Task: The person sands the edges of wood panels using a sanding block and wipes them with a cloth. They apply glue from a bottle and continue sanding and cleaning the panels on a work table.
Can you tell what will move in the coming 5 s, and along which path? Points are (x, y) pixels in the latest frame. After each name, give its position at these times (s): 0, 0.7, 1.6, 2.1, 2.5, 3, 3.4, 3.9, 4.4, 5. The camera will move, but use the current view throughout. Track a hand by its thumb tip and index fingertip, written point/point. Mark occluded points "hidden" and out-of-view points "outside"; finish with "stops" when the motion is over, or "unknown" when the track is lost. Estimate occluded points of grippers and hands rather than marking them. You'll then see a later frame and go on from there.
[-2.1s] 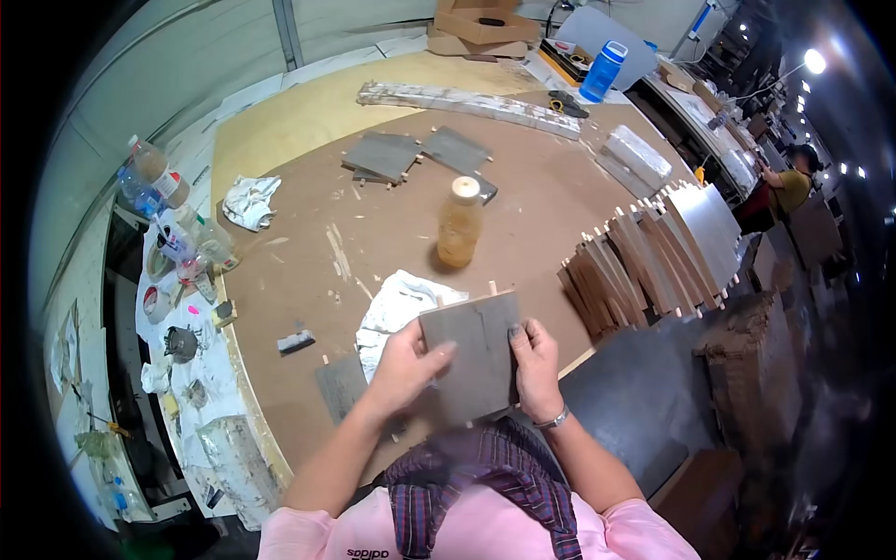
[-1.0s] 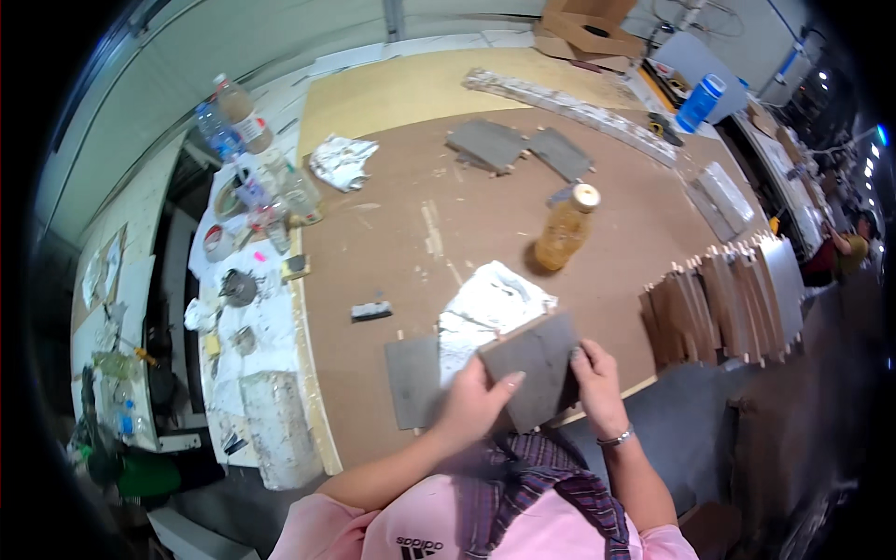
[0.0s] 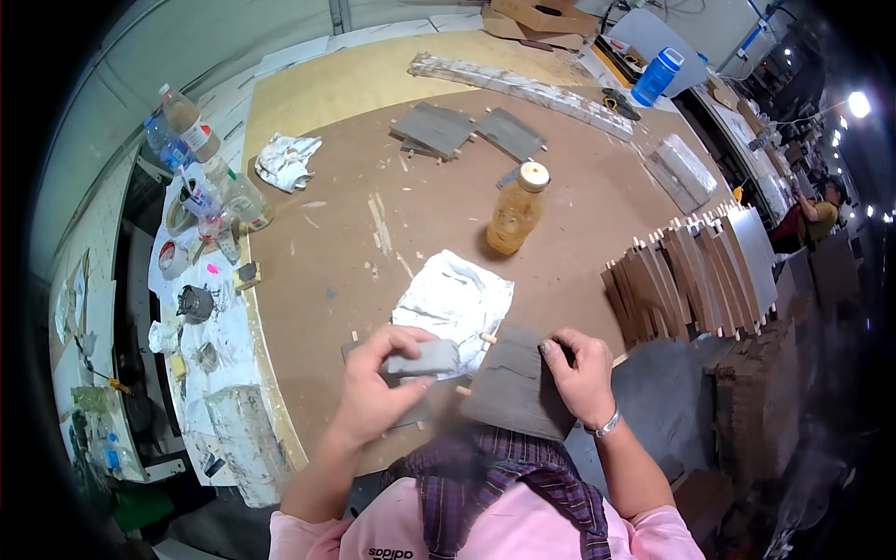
gray wood panel with dowels: (522, 382) (529, 411) (527, 411) (528, 380) (539, 369) (540, 378) (559, 337) (553, 366) (546, 401) (537, 367)
small gray sanding block: (421, 358) (462, 356) (466, 348) (325, 313) (323, 326) stops
large white cloth: (454, 305) (454, 305) (454, 305) (454, 305) (462, 319) (544, 294) (525, 317) (619, 357) (561, 358) (536, 329)
left hand: (427, 381)/(414, 357) (446, 370)/(456, 353) (451, 359)/(469, 344) (329, 323)/(324, 306) (425, 336)/(421, 296) (519, 321)/(545, 287) (470, 334)/(496, 308) (554, 378)/(578, 343) (518, 325)/(520, 289) (468, 297)/(493, 263)
right hand: (544, 345)/(550, 344) (535, 369)/(539, 363) (534, 370)/(540, 366) (558, 344)/(560, 349) (574, 343)/(572, 354) (573, 341)/(571, 350) (594, 325)/(589, 334) (558, 346)/(543, 352) (532, 383)/(509, 342) (581, 340)/(511, 330)

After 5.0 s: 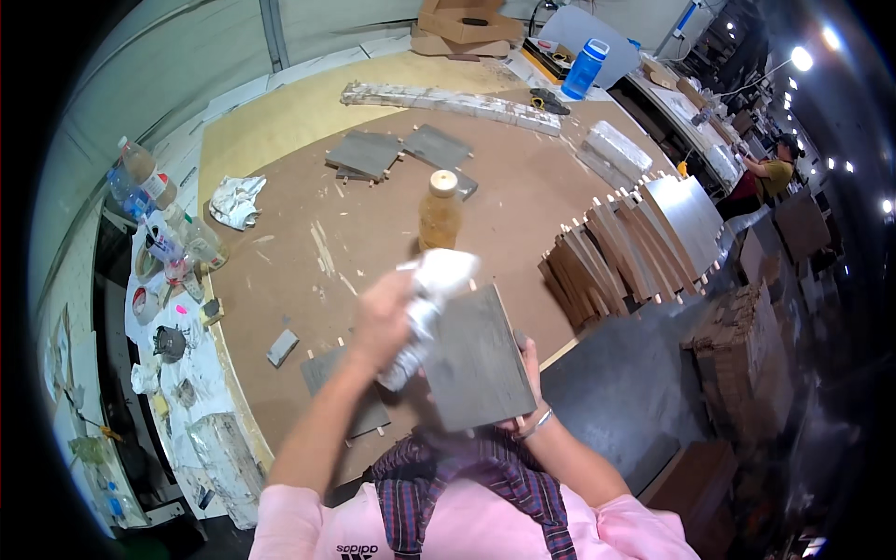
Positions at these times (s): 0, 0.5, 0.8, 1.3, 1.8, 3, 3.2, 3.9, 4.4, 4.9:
gray wood panel with dowels: (476, 358) (492, 372) (505, 376) (523, 367) (696, 198) (689, 222) stops
gray wood panel with dowels: (347, 393) (347, 393) (347, 393) (347, 393) (347, 393) (400, 369) (448, 358) (455, 345) (467, 353) (460, 373)
large white cloth: (426, 308) (378, 306) (393, 345) (425, 335) (413, 357) (353, 395) (353, 379) (425, 362) (434, 294) (381, 289)
left hand: (403, 301)/(420, 266) (370, 278)/(376, 259) (385, 312)/(389, 297) (417, 311)/(415, 311) (395, 337)/(400, 334) (358, 372)/(351, 350) (378, 357)/(380, 322) (438, 386)/(464, 347) (424, 323)/(419, 281) (371, 294)/(387, 259)
right hand: (517, 328)/(449, 327) (555, 334)/(460, 330) (574, 334)/(471, 332) (597, 354)/(508, 329) (680, 225)/(697, 187) (435, 369)/(424, 359) (492, 359)/(474, 344) (484, 340)/(464, 338) (524, 322)/(468, 320) (509, 325)/(446, 328)

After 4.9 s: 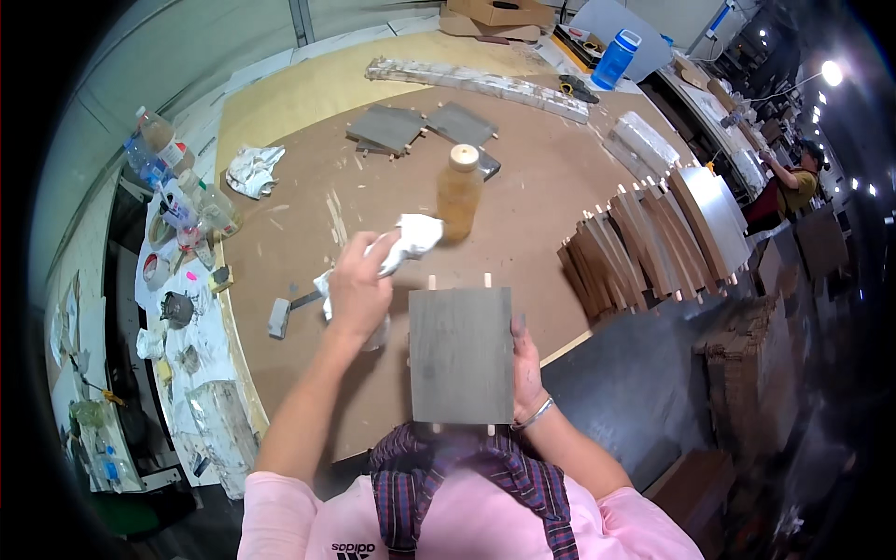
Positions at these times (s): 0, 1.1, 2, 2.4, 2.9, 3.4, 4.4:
gray wood panel with dowels: (461, 356) (455, 330) (423, 344) (445, 341) (444, 361) (467, 318) (488, 288)
small gray sanding block: (279, 318) (279, 318) (376, 327) (418, 390) (401, 316) (436, 410) (425, 334)
large white cloth: (386, 263) (375, 247) stops
left hand: (377, 269)/(396, 234) (266, 320)/(263, 306) (370, 350)/(369, 315) (413, 403)/(416, 367) (394, 332)/(392, 298) (425, 421)/(437, 392) (409, 356)/(429, 324)
right hand: (519, 309)/(453, 308) (540, 294)/(474, 290) (484, 327)/(469, 298) (495, 321)/(479, 299) (497, 330)/(478, 300) (517, 300)/(511, 276) (528, 299)/(519, 280)

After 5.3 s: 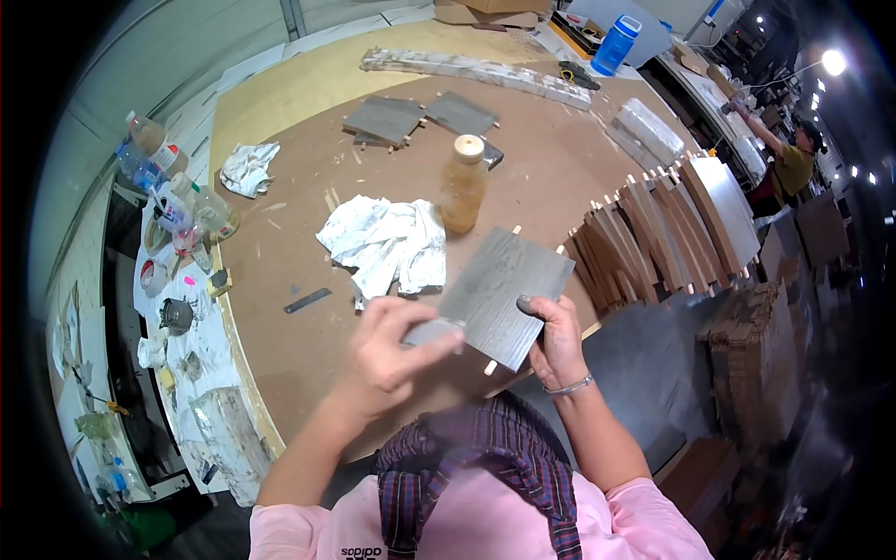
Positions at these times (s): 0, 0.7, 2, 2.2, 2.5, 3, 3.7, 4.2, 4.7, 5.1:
gray wood panel with dowels: (505, 297) (503, 296) (461, 341) (466, 347) (466, 345) (481, 326) (482, 342) (526, 320) (496, 352) (483, 351)
small gray sanding block: (433, 333) (378, 300) (411, 286) (453, 312) (481, 320) (427, 323) (440, 319) (450, 311) (489, 289) (443, 258)
left hand: (430, 355)/(468, 340) (372, 319)/(392, 294) (415, 300)/(410, 268) (443, 328)/(443, 294) (464, 338)/(468, 304) (427, 347)/(424, 315) (426, 336)/(445, 317) (436, 333)/(444, 302) (478, 313)/(481, 289) (444, 282)/(446, 254)
right hand: (525, 301)/(514, 282) (522, 309)/(510, 286) (474, 361)/(468, 342) (475, 358)/(467, 339) (474, 354)/(467, 333) (515, 319)/(509, 294) (509, 323)/(501, 308) (504, 314)/(481, 321) (481, 330)/(446, 338) (467, 338)/(430, 361)

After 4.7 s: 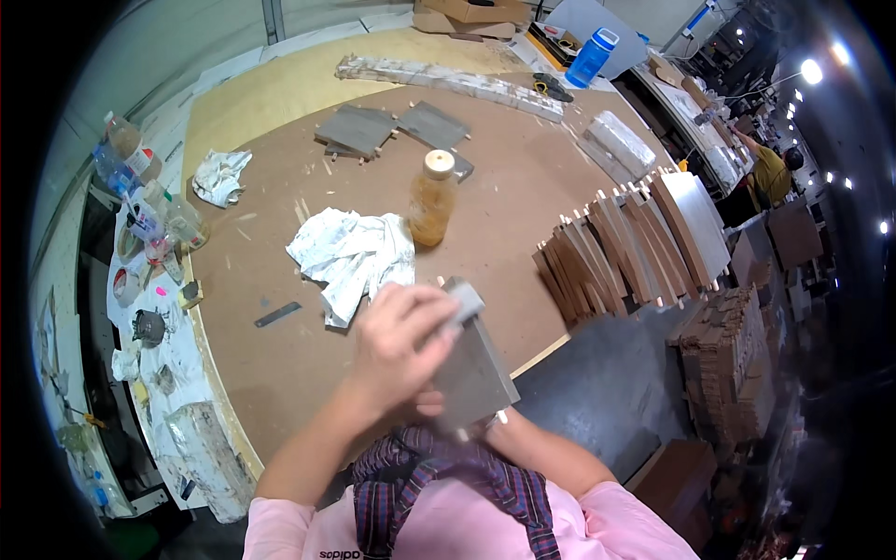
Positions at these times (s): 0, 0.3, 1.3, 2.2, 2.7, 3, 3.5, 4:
gray wood panel with dowels: (466, 367) (453, 366) (453, 330) (468, 364) (461, 361) (459, 359) (461, 350) (480, 342)
small gray sanding block: (458, 307) (411, 274) (414, 330) (399, 334) (385, 324) (384, 331) (266, 339) (260, 344)
left hand: (447, 330)/(450, 307) (413, 299)/(415, 271) (407, 345)/(410, 319) (397, 351)/(406, 332) (381, 338)/(386, 324) (379, 341)/(382, 327) (281, 355)/(279, 338) (363, 272)/(370, 235)
right hand: (451, 346)/(416, 353) (437, 353)/(401, 377) (493, 341)/(471, 330) (490, 355)/(476, 348) (481, 355)/(469, 344) (480, 354)/(473, 340) (481, 348)/(479, 337) (500, 342)/(500, 330)

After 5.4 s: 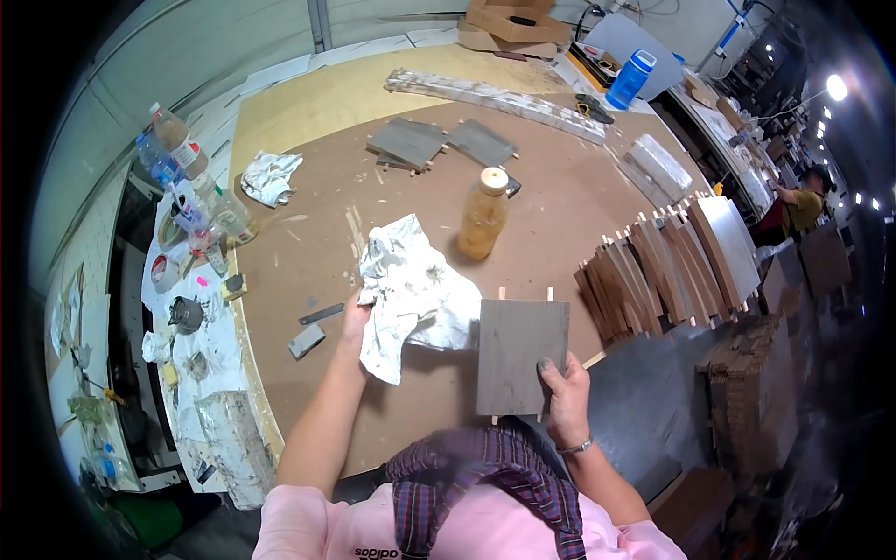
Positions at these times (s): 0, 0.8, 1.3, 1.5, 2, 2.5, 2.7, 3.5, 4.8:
gray wood panel with dowels: (522, 357) (509, 358) (503, 363) (509, 361) (515, 359) (513, 383) (515, 391) (521, 374) (523, 372)
large white cloth: (410, 295) (443, 307) stops
thin metal blade: (321, 314) (321, 314) (321, 314) (321, 314) (328, 310) (329, 315) (350, 281) (493, 378) hidden
left hand: (373, 279)/(400, 269) (475, 335)/(466, 292) (475, 347)/(477, 316) (438, 320)/(441, 310) (320, 316)/(318, 312) (315, 315)/(312, 315) (341, 291)/(338, 288) (475, 382)/(475, 377) (478, 391)/(490, 387)
right hand: (542, 358)/(539, 348) (530, 363)/(529, 349) (516, 367)/(512, 348) (524, 361)/(521, 349) (527, 356)/(525, 349) (526, 381)/(527, 368) (528, 390)/(531, 380) (541, 358)/(545, 341) (546, 358)/(552, 339)

